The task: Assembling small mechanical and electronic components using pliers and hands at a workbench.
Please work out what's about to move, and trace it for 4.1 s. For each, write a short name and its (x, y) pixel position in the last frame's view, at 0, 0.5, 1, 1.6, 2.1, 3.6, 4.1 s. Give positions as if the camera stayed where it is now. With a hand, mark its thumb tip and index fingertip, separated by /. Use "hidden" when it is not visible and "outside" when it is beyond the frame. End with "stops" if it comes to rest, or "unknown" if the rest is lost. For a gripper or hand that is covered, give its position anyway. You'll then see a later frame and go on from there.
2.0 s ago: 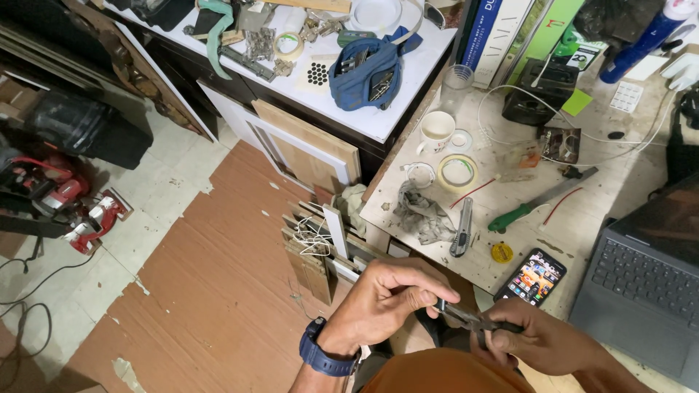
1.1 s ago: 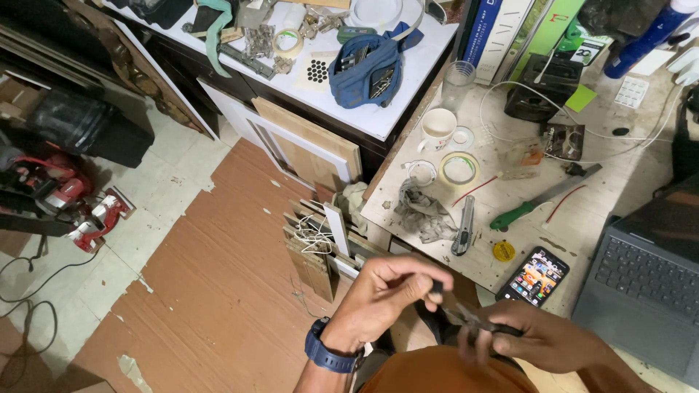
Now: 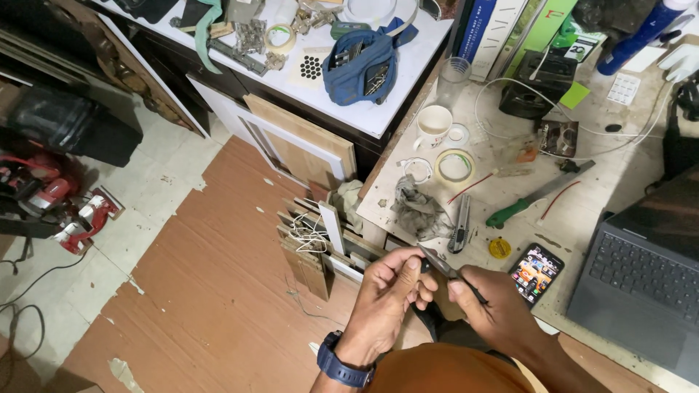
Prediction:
black-handled needle-nose pliers: (449, 272) (459, 276) (462, 293) (466, 299) (463, 298) (488, 287) (489, 273)
small black rocker switch: (424, 264) (413, 254) (413, 256) (412, 264) (414, 266) (404, 256) (435, 296)
left hand: (416, 263)/(426, 254) (411, 270)/(428, 255) (416, 262)/(431, 260) (418, 268)/(431, 268) (415, 271)/(431, 271) (401, 262)/(424, 267) (438, 298)/(451, 310)
right hand: (452, 284)/(459, 302) (460, 287)/(442, 295) (468, 308)/(468, 328) (476, 311)/(482, 342) (471, 308)/(482, 343) (495, 302)/(477, 316) (456, 296)/(447, 281)

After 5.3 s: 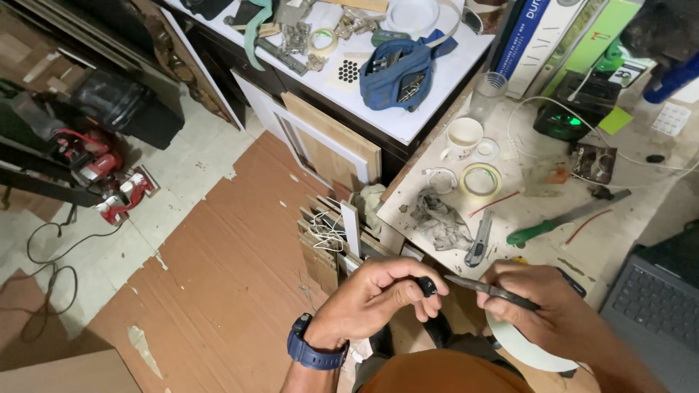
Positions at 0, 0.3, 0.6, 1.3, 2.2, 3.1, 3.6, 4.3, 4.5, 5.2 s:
black-handled needle-nose pliers: (489, 289) (486, 279) (479, 278) (485, 286) (513, 236) (535, 208) (529, 200) (538, 204) stops
small black rocker switch: (426, 286) (423, 285) (420, 287) (421, 293) (414, 274) (421, 268) (420, 281) (343, 332) (299, 365) (246, 387)
left hand: (422, 291)/(447, 291) (413, 286)/(438, 300) (409, 292)/(433, 297) (413, 292)/(435, 310) (410, 279)/(435, 275) (418, 270)/(434, 267) (421, 287)/(425, 273) (344, 347)/(336, 326) (284, 383)/(288, 363) outside/(228, 387)
right hand: (485, 300)/(487, 307) (487, 300)/(503, 290) (487, 299)/(510, 289) (480, 301)/(531, 288) (507, 248)/(510, 259) (536, 226)/(545, 220) (537, 224)/(551, 222) (362, 320)/(357, 315) (319, 350)/(315, 344) (266, 375)/(267, 376)

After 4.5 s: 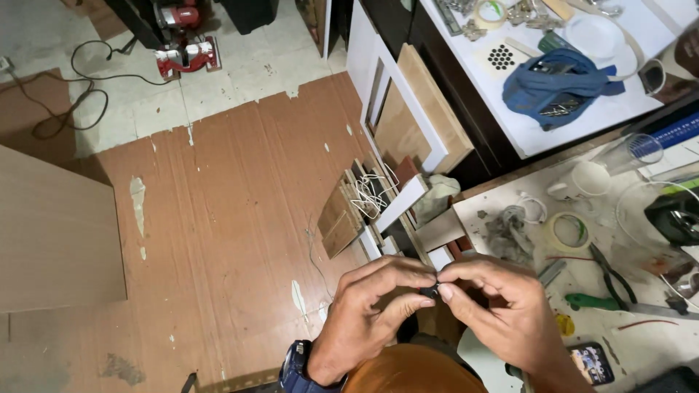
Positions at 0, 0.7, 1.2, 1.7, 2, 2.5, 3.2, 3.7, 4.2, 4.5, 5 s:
small black rocker switch: (429, 291) (346, 284) (418, 308) (503, 320) (521, 335) hidden hidden hidden hidden hidden (577, 359)
yellow flux tin lid: (565, 324) (565, 324) (565, 324) (565, 324) (554, 326) (531, 330) (465, 340) (507, 365) (574, 365) (619, 356) (614, 349)
yellow tin of brown flux paste: hidden hidden hidden hidden hidden (555, 335) (476, 340) (450, 334) (521, 347) (549, 344) (576, 333)
left hand: (432, 300)/(434, 284) (340, 291)/(343, 274) (419, 307)/(427, 300) (500, 324)/(504, 318) (524, 330)/(524, 340) (534, 329)/(533, 332) (450, 329)/(458, 327) (443, 327)/(461, 319) (512, 338)/(531, 343) (548, 337)/(552, 341) (565, 320)/(591, 342)
right hand: (442, 289)/(439, 282) (359, 283)/(359, 285) (423, 292)/(422, 303) (541, 333)/(552, 326) (560, 332)/(556, 324) (591, 354)/(585, 332) (515, 374)/(532, 342) (537, 385)/(527, 360) (607, 381)/(591, 357) (646, 360)/(625, 346) (622, 372)/(644, 355)

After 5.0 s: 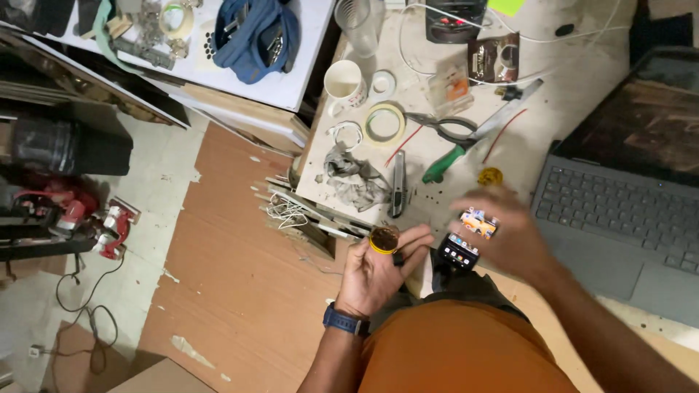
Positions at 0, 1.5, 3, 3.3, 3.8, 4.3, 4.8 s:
small black rocker switch: (398, 259) (315, 301) (333, 285) (338, 283) (344, 284) (342, 304) (337, 311)
yellow tin of brown flux paste: (383, 239) (300, 286) (309, 277) (306, 278) (318, 280) (300, 296) (311, 304)
left hand: (365, 240)/(402, 232) (296, 308)/(301, 262) (306, 289)/(307, 259) (301, 290)/(308, 256) (315, 294)/(319, 258) (306, 315)/(284, 293) (312, 315)/(294, 311)
right hand: (448, 228)/(449, 200) (317, 320)/(312, 291) (336, 301)/(333, 282) (338, 301)/(338, 278) (347, 301)/(349, 276) (344, 322)/(348, 298) (339, 333)/(340, 304)

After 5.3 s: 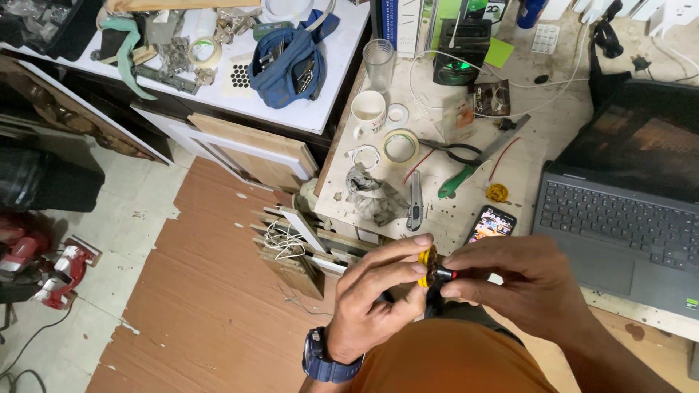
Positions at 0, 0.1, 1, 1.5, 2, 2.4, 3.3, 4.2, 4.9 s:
small black rocker switch: (444, 274) (447, 275) (449, 279) (446, 274) (448, 269) (442, 272) (452, 255) (512, 240) (510, 248)
yellow tin of brown flux paste: (427, 266) (427, 266) (428, 269) (424, 267) (423, 268) (423, 268) (384, 249) (437, 237) (433, 215)
grey utility knife: (415, 201) (415, 201) (415, 201) (415, 201) (415, 201) (415, 201) (415, 201) (415, 201) (421, 184)
left hand: (425, 278)/(422, 270) (425, 278)/(420, 270) (424, 280)/(420, 274) (419, 276)/(415, 273) (418, 275)/(414, 272) (420, 276)/(416, 273) (390, 271)/(371, 236) (444, 252)/(432, 225) (429, 221)/(432, 206)
right hand: (447, 295)/(450, 267) (449, 295)/(451, 266) (449, 303)/(451, 272) (445, 295)/(449, 265) (450, 293)/(453, 259) (443, 295)/(444, 266) (459, 264)/(446, 246) (505, 253)/(507, 240) (506, 260)/(507, 244)

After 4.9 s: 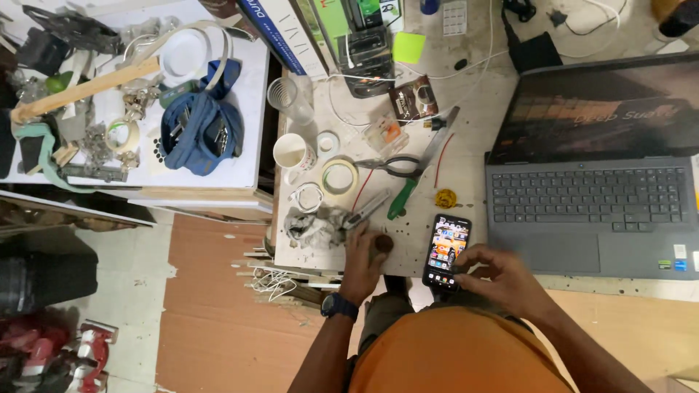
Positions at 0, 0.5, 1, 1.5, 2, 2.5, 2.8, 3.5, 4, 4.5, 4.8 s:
small black rocker switch: (458, 270) (390, 250) (383, 245) (383, 245) hidden hidden hidden hidden hidden hidden hidden
yellow flux tin lid: (444, 199) (444, 199) (442, 199) (382, 240) (377, 239) (362, 258) (364, 258) (351, 264) (347, 264) (326, 265) (314, 260)
yellow tin of brown flux paste: (383, 243) (361, 229) (333, 257) (352, 256) (364, 252) (365, 258) (362, 260) (353, 267) (348, 267) (325, 267) (313, 262)
grey utility knife: (367, 211) (348, 197) stops
crumpled dirty grey rag: (317, 228) (301, 231) stops
left hand: (382, 250)/(380, 234) (360, 238)/(356, 217) (337, 270)/(330, 246) (353, 269)/(348, 242) (365, 267)/(359, 238) (363, 270)/(363, 239) (355, 268)/(358, 238) (353, 267)/(352, 254) (351, 270)/(349, 258) (330, 267)/(338, 258) (320, 274)/(333, 250)
right hand: (458, 281)/(457, 263) (394, 260)/(389, 250) (428, 212)/(449, 184) (383, 257)/(385, 235) (378, 255)/(392, 248) (367, 272)/(358, 249) (369, 271)/(357, 250) (363, 270)/(355, 260) (357, 273)/(354, 262) (328, 284)/(327, 274) (317, 277)/(321, 273)

